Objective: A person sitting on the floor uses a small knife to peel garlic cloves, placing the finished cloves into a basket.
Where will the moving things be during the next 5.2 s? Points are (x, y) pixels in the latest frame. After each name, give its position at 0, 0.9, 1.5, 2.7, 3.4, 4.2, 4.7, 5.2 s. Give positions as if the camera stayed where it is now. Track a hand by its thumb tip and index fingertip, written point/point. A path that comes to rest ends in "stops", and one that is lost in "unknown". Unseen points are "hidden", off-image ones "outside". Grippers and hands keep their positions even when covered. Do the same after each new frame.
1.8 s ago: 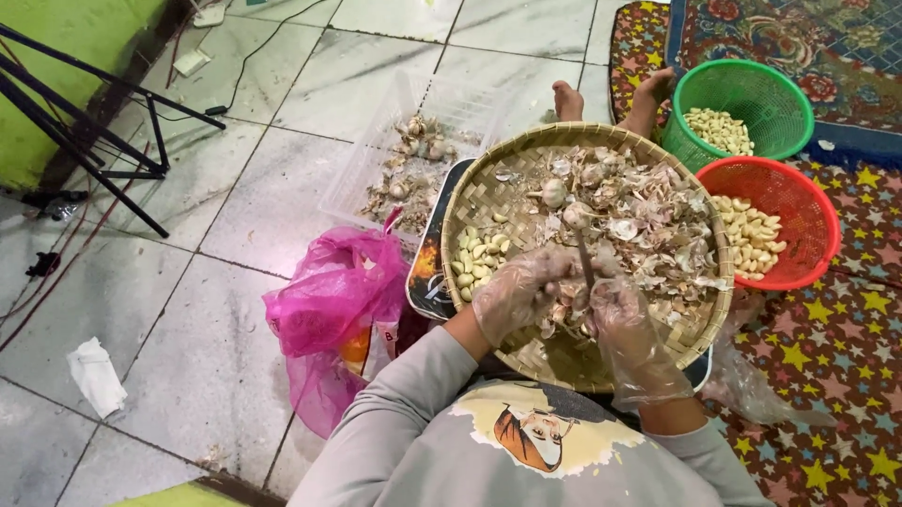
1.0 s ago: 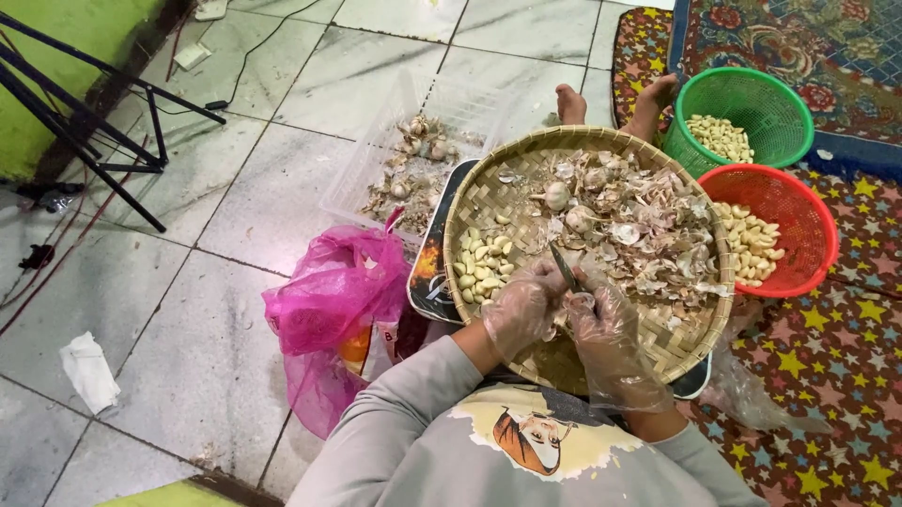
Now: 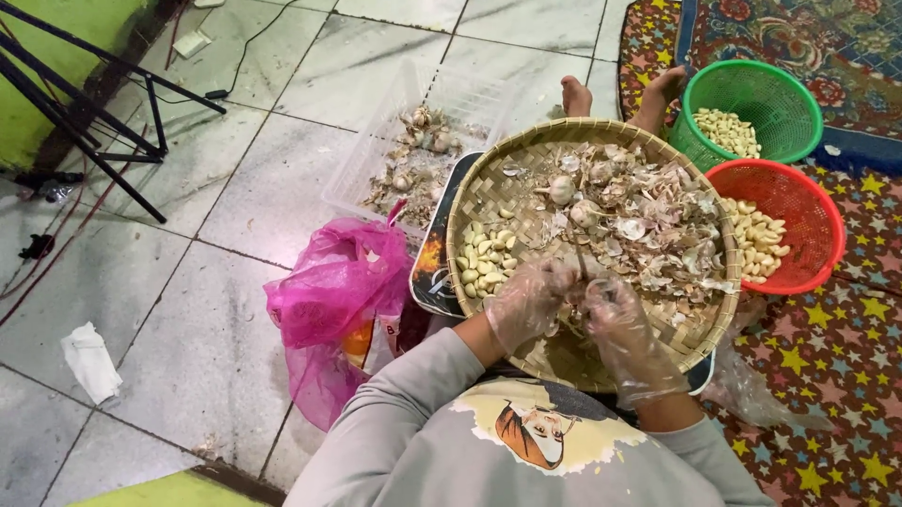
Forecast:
small knife: (584, 272) (575, 270) (589, 276) (580, 272) (580, 272) (582, 280) (598, 285) (573, 276)
right hand: (585, 281)/(580, 274) (574, 296)/(583, 279) (596, 283)/(593, 297) (588, 292)/(588, 264) (584, 297)/(592, 270) (575, 293)/(580, 265) (608, 282)/(600, 275) (569, 301)/(577, 268)

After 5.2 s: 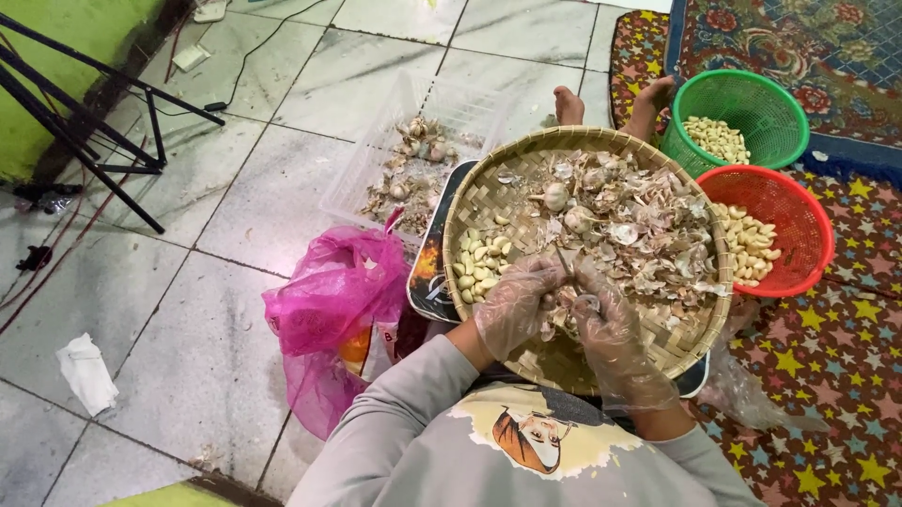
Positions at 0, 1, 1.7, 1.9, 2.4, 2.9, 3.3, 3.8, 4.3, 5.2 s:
small knife: (571, 277) (582, 286) (604, 276) (622, 270) (622, 270) (573, 281) (578, 281) (575, 284) (562, 283) (610, 273)
garlic clove: (565, 283) (566, 277) (543, 259) hidden hidden hidden hidden hidden hidden hidden
garlic clove: hidden hidden hidden hidden (552, 289) (565, 279) (569, 275) (564, 271) (553, 283) (551, 265)
left hand: (565, 269)/(559, 268) (563, 265)/(566, 271) (553, 251)/(556, 255) (553, 255)/(561, 243) (548, 294)/(544, 288) (562, 261)/(557, 268) (578, 272)/(572, 264) (561, 263)/(549, 262) (553, 280)/(545, 268) (549, 261)/(555, 256)
right hand: (568, 302)/(575, 270) (589, 283)/(583, 307) (602, 287)/(606, 288) (619, 277)/(613, 282) (623, 279)/(623, 268) (576, 301)/(578, 270) (577, 285)/(576, 299) (581, 300)/(584, 267) (572, 302)/(568, 278) (612, 284)/(610, 294)

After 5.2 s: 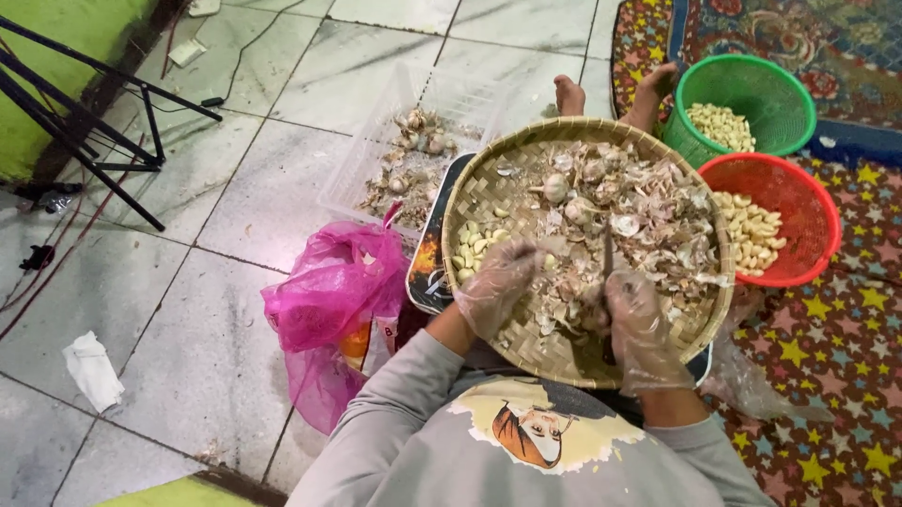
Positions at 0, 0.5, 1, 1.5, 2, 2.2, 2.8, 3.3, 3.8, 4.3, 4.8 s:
small knife: (607, 268) (624, 266) (625, 264) (617, 265) (591, 273) (584, 275) (585, 275) (584, 274) (590, 273) (588, 275) (594, 268)
garlic clove: hidden hidden hidden (575, 296) (580, 264) (579, 271) (574, 277) (579, 285) (576, 273) (577, 279) (585, 277)
left hand: (545, 256)/(551, 251) (512, 254)/(517, 249) (560, 271)/(555, 277) (575, 307)/(572, 295) (586, 267)/(581, 258) (589, 272)/(583, 261) (590, 278)/(583, 270) (602, 288)/(594, 279) (564, 270)/(575, 270) (568, 280)/(582, 274) (588, 277)/(590, 277)
right hand: (610, 278)/(608, 288) (626, 271)/(628, 280) (629, 268)/(630, 274) (621, 274)/(622, 281) (592, 293)/(596, 262) (583, 294)/(592, 258) (591, 291)/(596, 265) (582, 290)/(589, 271) (583, 280)/(577, 290) (584, 279)/(585, 280) (587, 279)/(590, 293)

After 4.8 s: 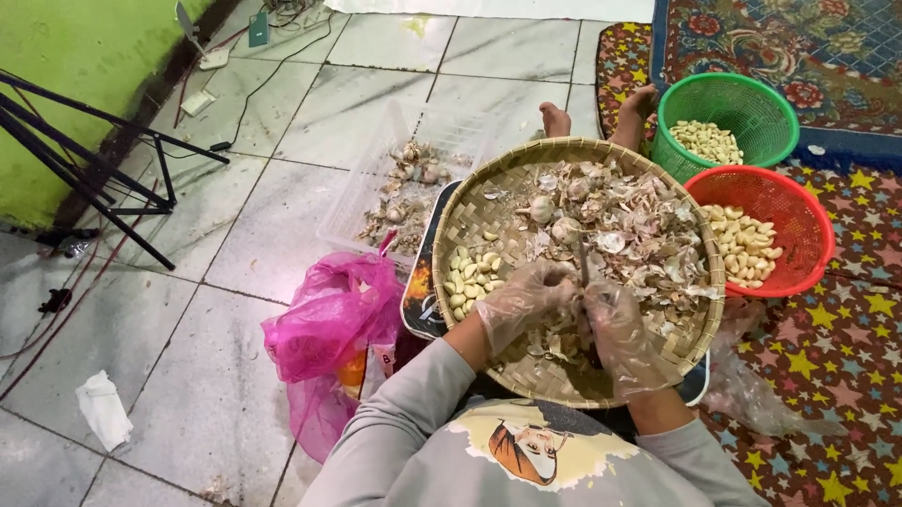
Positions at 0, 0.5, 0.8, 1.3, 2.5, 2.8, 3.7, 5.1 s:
small knife: (585, 280) (590, 285) (586, 282) (579, 274) (592, 281) (578, 284) (560, 292) (596, 275)
garlic clove: (575, 289) (575, 293) (573, 291) (570, 284) (561, 286) (560, 286) (554, 294) (568, 285)
left hand: (578, 289)/(580, 289) (568, 273)/(578, 275) (577, 293)/(573, 291) (585, 293)/(577, 288) (574, 285)/(566, 272) (576, 280)/(565, 271) (553, 285)/(547, 279) (574, 288)/(573, 279)
right hand: (578, 291)/(583, 305) (601, 280)/(595, 297) (591, 282)/(592, 303) (578, 291)/(581, 290) (583, 295)/(588, 298) (585, 304)/(592, 261) (570, 306)/(568, 276) (595, 289)/(588, 294)

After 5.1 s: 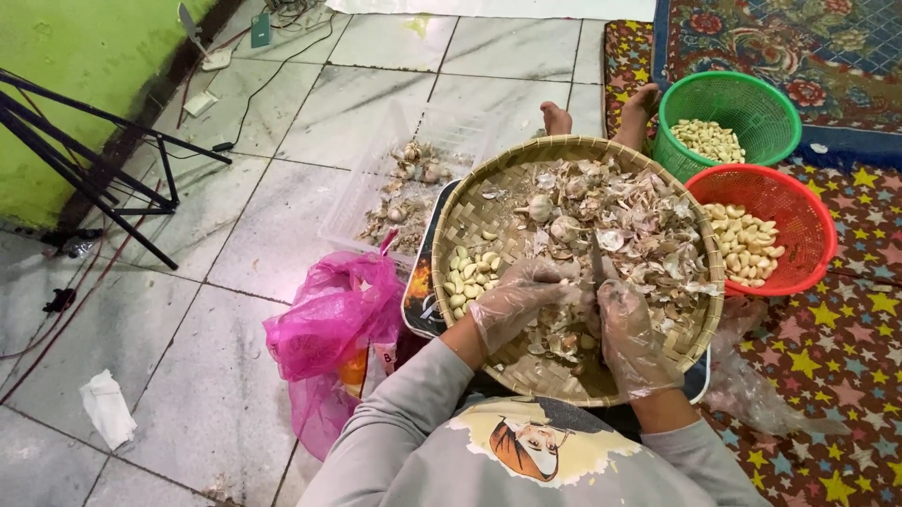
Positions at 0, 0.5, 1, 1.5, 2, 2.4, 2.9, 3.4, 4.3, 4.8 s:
small knife: (598, 275) (572, 288) (571, 281) (591, 280) (571, 281) (572, 282) (580, 279) (582, 283) stops
garlic clove: (568, 284) (559, 281) (560, 285) (560, 283) (562, 285) (563, 285) (565, 282) (562, 281) (544, 264) hidden
left hand: (574, 287)/(574, 279) (570, 274)/(562, 279) (568, 277)/(570, 272) (561, 280)/(564, 278) (569, 291)/(569, 275) (573, 284)/(569, 277) (564, 283)/(566, 272) (557, 278)/(562, 275) (550, 262)/(548, 268) (502, 280)/(501, 280)
right hand: (596, 289)/(589, 293) (573, 307)/(569, 271) (577, 300)/(572, 283) (585, 289)/(584, 298) (568, 299)/(567, 272) (575, 295)/(569, 273) (584, 295)/(575, 284) (591, 285)/(590, 295) (596, 299)/(589, 271) (596, 307)/(596, 274)

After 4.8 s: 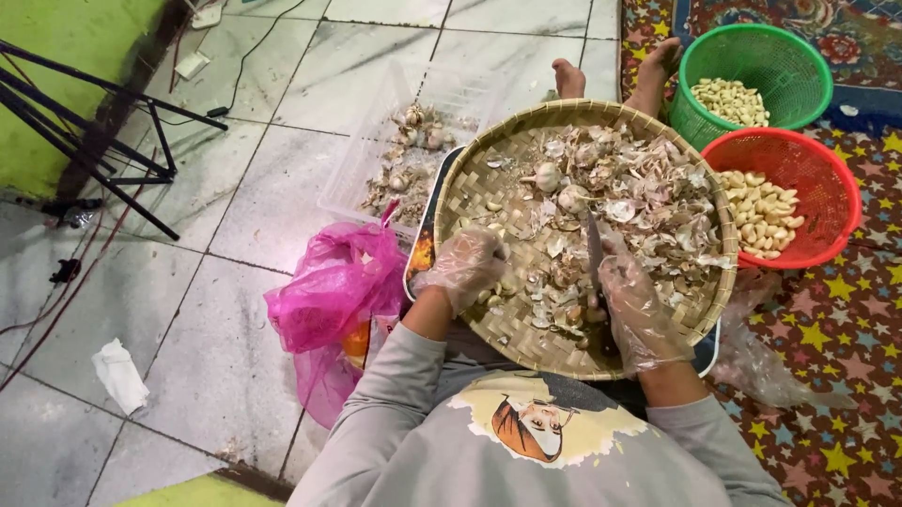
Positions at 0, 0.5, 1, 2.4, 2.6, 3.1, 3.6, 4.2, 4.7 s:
small knife: (596, 263) (595, 262) (586, 259) (566, 263) (566, 261) (593, 263) (584, 268) (564, 270) (581, 263)
garlic clove: hidden (557, 277) (564, 255) (561, 267) (560, 266) (569, 264) (554, 260) (553, 269) (561, 260)
left hand: (506, 261)/(505, 261) (557, 276)/(550, 274) (567, 247)/(563, 253) (563, 256)/(562, 260) (566, 265)/(560, 255) (567, 280)/(571, 252) (565, 267)/(561, 248) stops
right hand: (603, 288)/(604, 254) (599, 281)/(592, 261) (590, 276)/(587, 262) (568, 280)/(574, 260) (568, 282)/(572, 267) (588, 274)/(589, 268) (580, 276)/(585, 267) (568, 284)/(565, 259) (579, 281)/(576, 258)

